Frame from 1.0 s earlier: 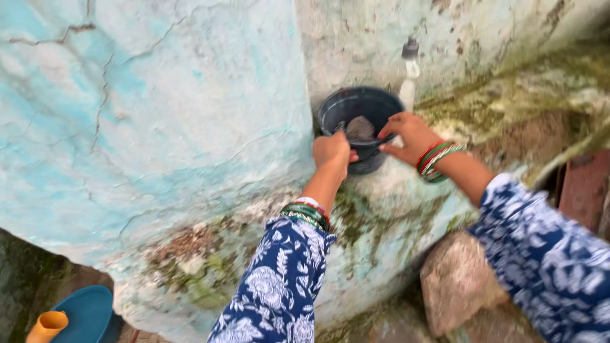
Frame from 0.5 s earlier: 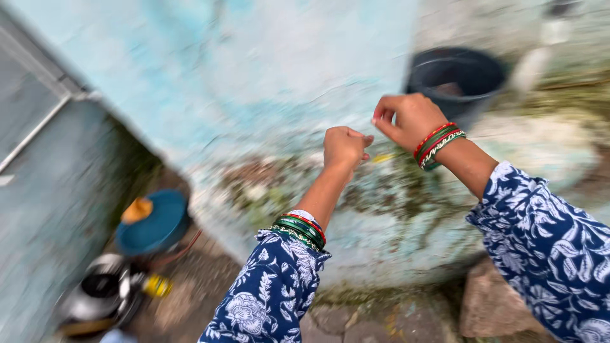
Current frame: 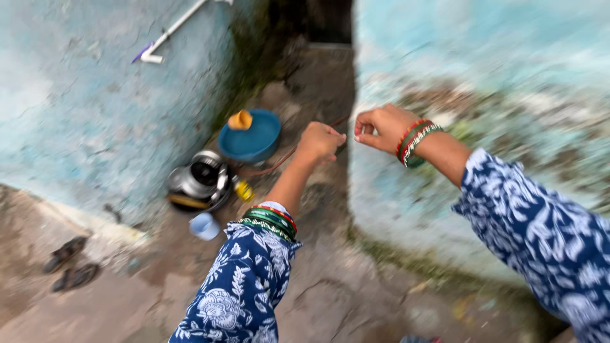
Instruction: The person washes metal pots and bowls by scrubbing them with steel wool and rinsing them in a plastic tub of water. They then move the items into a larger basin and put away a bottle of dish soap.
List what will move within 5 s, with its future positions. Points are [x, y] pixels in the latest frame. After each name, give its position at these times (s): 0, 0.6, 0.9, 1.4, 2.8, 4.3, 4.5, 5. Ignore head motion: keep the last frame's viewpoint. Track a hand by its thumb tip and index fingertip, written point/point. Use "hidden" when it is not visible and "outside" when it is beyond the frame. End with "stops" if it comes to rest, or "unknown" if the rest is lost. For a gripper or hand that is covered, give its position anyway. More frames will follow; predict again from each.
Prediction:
yellow dish soap bottle: [243, 190] [243, 190] [243, 190] [243, 190] [251, 164] [187, 60] [215, 68] [324, 102]
left hand: [344, 137]/[339, 143] [218, 144]/[211, 149] [187, 136]/[191, 136] [202, 134]/[199, 138] [250, 171]/[249, 170] [209, 95]/[220, 74] [229, 95]/[239, 75] [316, 122]/[327, 99]
right hand: [360, 137]/[360, 133] [239, 143]/[242, 136] [217, 133]/[220, 130] [217, 131]/[221, 125] [252, 180]/[258, 176] [200, 78]/[212, 65] [223, 83]/[239, 65] [319, 113]/[341, 85]

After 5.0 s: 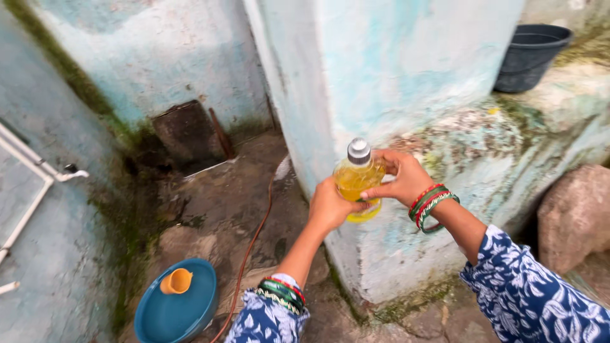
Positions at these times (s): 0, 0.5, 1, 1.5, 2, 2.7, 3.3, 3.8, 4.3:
yellow dish soap bottle: [359, 183] [437, 150] [470, 121] [469, 97] [482, 75] hidden hidden hidden hidden
left hand: [369, 205]/[358, 180] [450, 169]/[437, 146] [486, 134]/[470, 114] [484, 119]/[460, 98] [471, 139]/[456, 113] [343, 238]/[333, 227] [273, 275]/[260, 265] [230, 291]/[216, 289] [166, 308]/[157, 302]
right hand: [365, 195]/[363, 161] [447, 158]/[450, 128] [488, 121]/[486, 100] [480, 115]/[487, 92] [488, 126]/[515, 97] [397, 203]/[397, 194] [288, 266]/[284, 250] [248, 258]/[248, 249] [203, 268]/[205, 261]

